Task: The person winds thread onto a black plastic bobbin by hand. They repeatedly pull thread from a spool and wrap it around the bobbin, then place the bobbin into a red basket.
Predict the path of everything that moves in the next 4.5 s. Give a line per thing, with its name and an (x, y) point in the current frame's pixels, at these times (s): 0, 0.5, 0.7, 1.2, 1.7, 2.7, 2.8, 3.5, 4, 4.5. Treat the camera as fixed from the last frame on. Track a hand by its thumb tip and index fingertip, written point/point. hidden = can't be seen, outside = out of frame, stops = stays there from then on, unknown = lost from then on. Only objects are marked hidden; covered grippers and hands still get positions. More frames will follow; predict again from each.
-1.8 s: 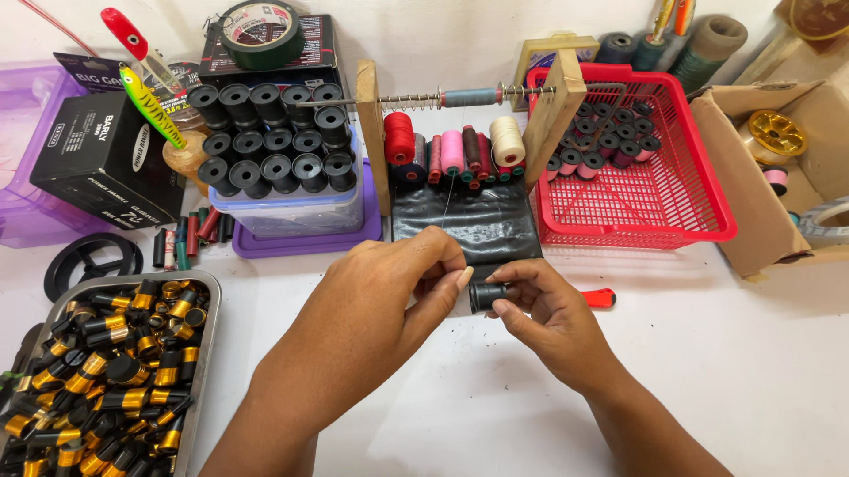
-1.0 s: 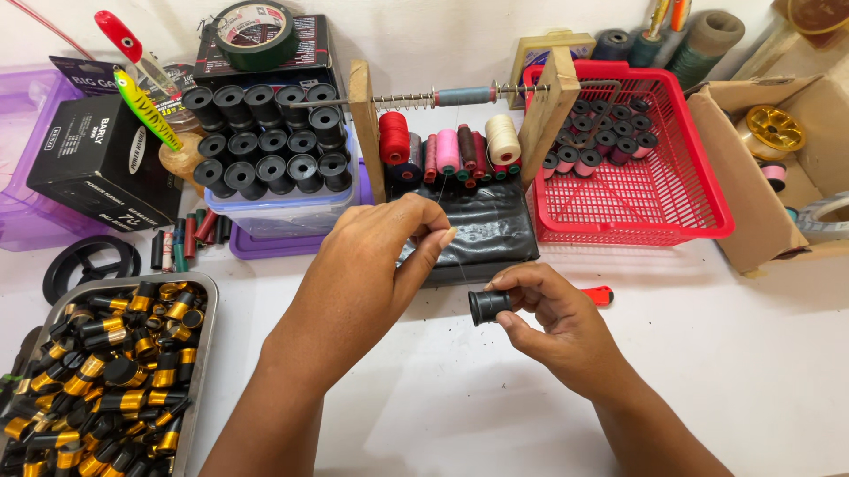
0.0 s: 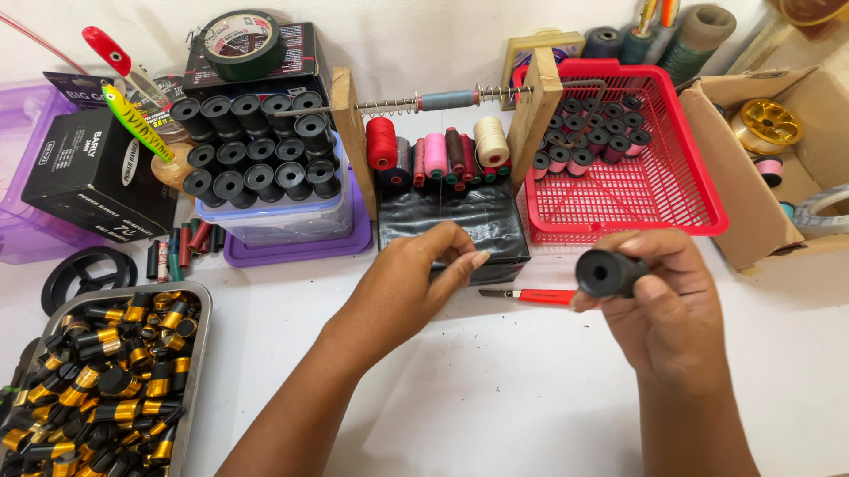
black plastic bobbin with grey-blue thread: (610, 273) (576, 238) (548, 251) (480, 298) (469, 315) (639, 299) (645, 280) (565, 249) (496, 292) (491, 312)
left hand: (482, 258)/(468, 265) (511, 360)/(504, 334) (502, 355)/(489, 355) (432, 271)/(432, 274) (421, 224)/(422, 231) (479, 254)/(470, 263) (486, 266)/(479, 272) (495, 351)/(484, 354) (454, 284)/(449, 286) (433, 238)/(434, 240)
right hand: (644, 284)/(628, 253) (600, 244)/(597, 229) (563, 256)/(561, 241) (486, 317)/(486, 287) (480, 339)/(475, 312) (677, 307)/(666, 282) (687, 290)/(677, 266) (587, 253)/(589, 244) (504, 309)/(506, 277) (503, 334)/(500, 302)

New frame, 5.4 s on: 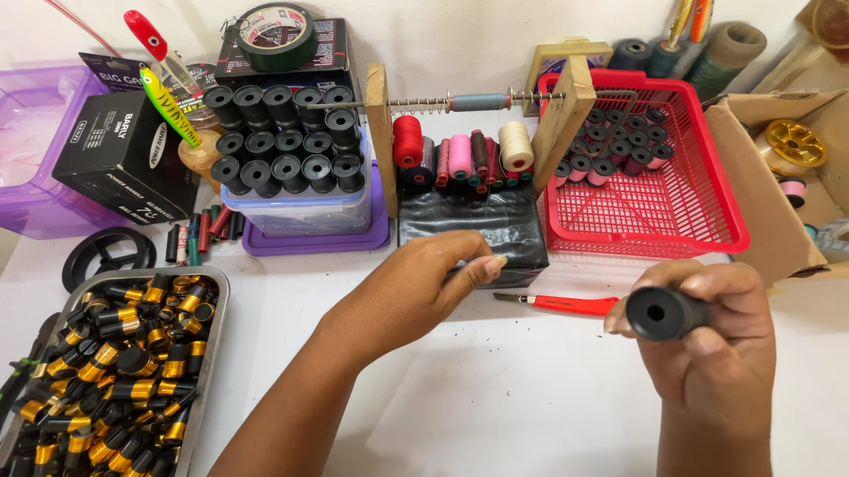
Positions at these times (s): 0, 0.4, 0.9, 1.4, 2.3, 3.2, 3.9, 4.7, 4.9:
black plastic bobbin with grey-blue thread: (665, 313) (634, 250) (564, 259) (515, 289) (556, 344) (600, 254) (550, 270) (506, 305) (504, 315)
left hand: (498, 260)/(478, 284) (513, 357)/(498, 342) (502, 347)/(494, 352) (477, 273)/(472, 276) (478, 236)/(472, 241) (525, 377)/(510, 340) (516, 337)/(506, 336) (461, 220)/(454, 230) (456, 214)/(451, 222)
right hand: (699, 332)/(690, 289) (660, 263)/(655, 242) (574, 273)/(582, 252) (528, 304)/(528, 283) (579, 363)/(581, 326) (627, 261)/(623, 246) (561, 275)/(564, 262) (516, 329)/(516, 296) (519, 331)/(515, 312)

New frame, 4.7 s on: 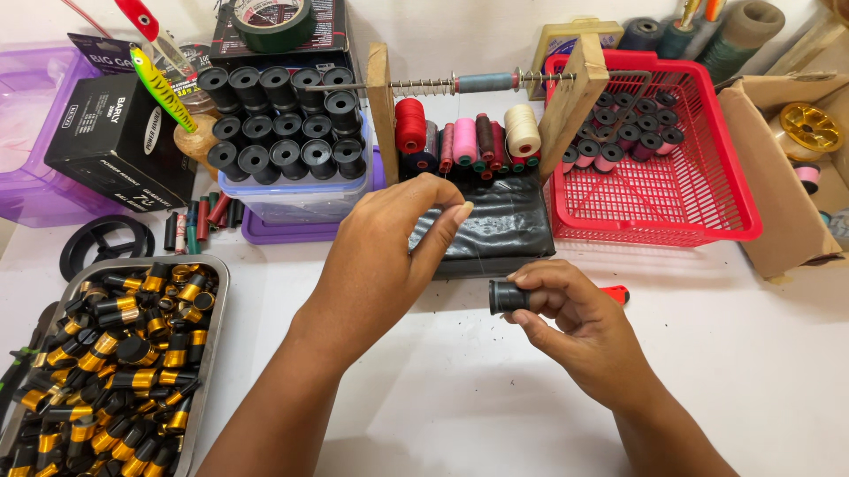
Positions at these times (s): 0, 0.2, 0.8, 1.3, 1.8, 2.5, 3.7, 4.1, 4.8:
black plastic bobbin with grey-blue thread: (509, 295) (507, 306) (523, 319) (603, 319) (624, 247) (554, 258) (506, 304) (510, 322) (629, 296)
left hand: (465, 208)/(457, 219) (459, 202)/(454, 211) (457, 201)/(453, 210) (481, 232)/(473, 243) (526, 353)/(518, 299) (513, 338)/(501, 340) (464, 223)/(458, 230) (466, 218)/(456, 228) (497, 264)/(491, 233)
right hand: (520, 319)/(519, 286) (522, 322)/(519, 302) (544, 338)/(546, 335) (640, 331)/(645, 322) (657, 260)/(661, 246) (568, 264)/(568, 245) (518, 323)/(511, 291) (525, 343)/(522, 314) (665, 315)/(663, 277)

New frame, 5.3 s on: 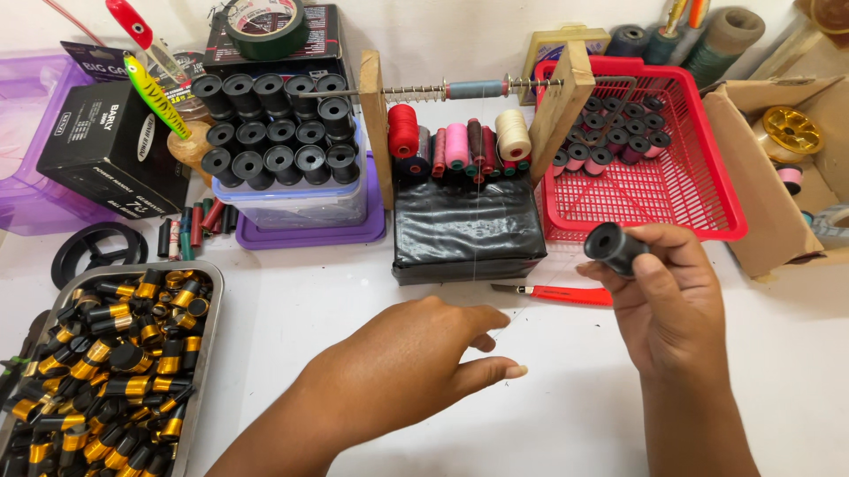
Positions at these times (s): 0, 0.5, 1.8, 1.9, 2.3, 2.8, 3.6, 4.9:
black plastic bobbin with grey-blue thread: (616, 248) (561, 259) (503, 328) (506, 334) (565, 345) (626, 250) (537, 268) (649, 349)
left hand: (518, 369)/(504, 333) (501, 357)/(489, 356) (468, 242)/(455, 243) (470, 240)/(455, 241) (485, 241)/(466, 253) (513, 333)/(507, 282) (495, 324)/(492, 321) (495, 259)/(471, 260)
right hand: (644, 260)/(637, 238) (580, 266)/(577, 247) (524, 339)/(518, 322) (527, 341)/(519, 325) (601, 340)/(580, 320) (661, 253)/(644, 241) (549, 282)/(552, 257) (688, 367)/(667, 315)

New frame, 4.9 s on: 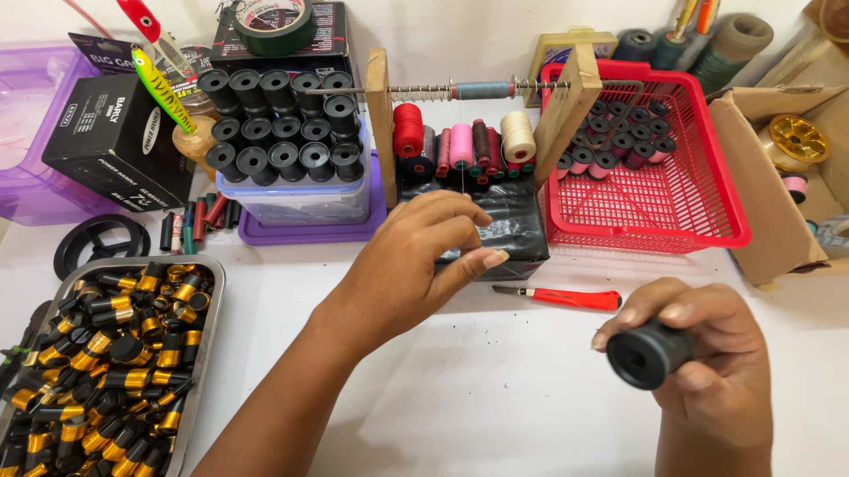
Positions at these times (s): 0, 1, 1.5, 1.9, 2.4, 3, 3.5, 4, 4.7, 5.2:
black plastic bobbin with grey-blue thread: (650, 354) (637, 243) (533, 272) (493, 302) (491, 319) (554, 343) (640, 276) (598, 258) (542, 269) (510, 286)
left hand: (497, 260)/(473, 260) (524, 363)/(513, 334) (493, 312)/(480, 316) (467, 264)/(463, 269) (459, 239)/(456, 242) (476, 241)/(466, 248) (499, 289)/(486, 292) (512, 370)/(502, 343) (504, 345)/(491, 347) (486, 316)/(476, 316)
right hand: (688, 372)/(669, 320) (664, 258)/(661, 238) (543, 282)/(548, 265) (502, 319)/(504, 292) (501, 338)/(499, 305) (578, 360)/(574, 318) (667, 293)/(659, 261) (626, 267)/(613, 247) (558, 278)/(555, 261) (524, 305)/(525, 277)

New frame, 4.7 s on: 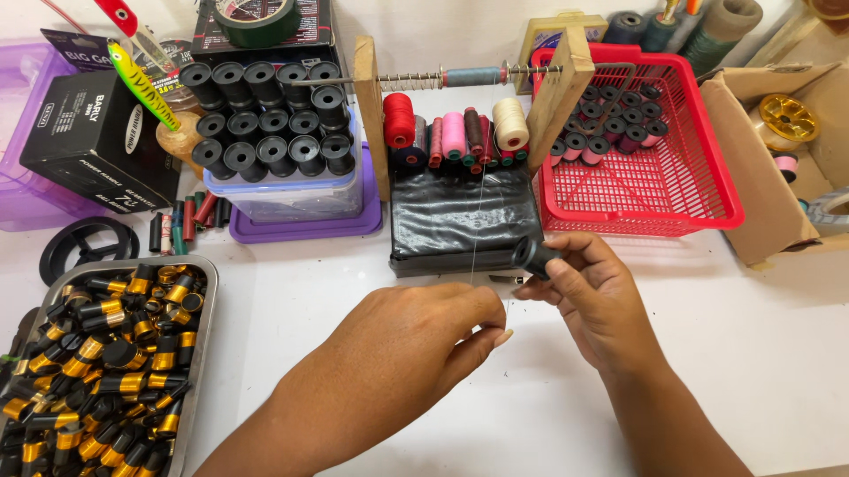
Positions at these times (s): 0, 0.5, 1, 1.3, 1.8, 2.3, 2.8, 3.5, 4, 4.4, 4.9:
black plastic bobbin with grey-blue thread: (536, 257) (505, 276) (498, 285) (494, 292) (500, 328) (588, 345) (611, 264) (559, 249) (510, 272) (498, 284) (493, 308)
left hand: (500, 334)/(487, 337) (481, 306)/(471, 306) (471, 296)/(467, 295) (462, 285)/(458, 284) (466, 236)/(443, 239) (489, 257)/(465, 226) (509, 341)/(501, 275) (495, 356)/(482, 342) (477, 319)/(472, 317) (454, 299)/(451, 298) (456, 260)/(444, 258)
right hand: (552, 265)/(548, 248) (519, 294)/(519, 265) (510, 301)/(511, 269) (508, 308)/(508, 276) (520, 342)/(514, 310) (630, 354)/(605, 312) (644, 275)/(629, 244) (582, 258)/(577, 240) (520, 294)/(525, 261) (509, 309)/(510, 273) (509, 325)/(505, 300)

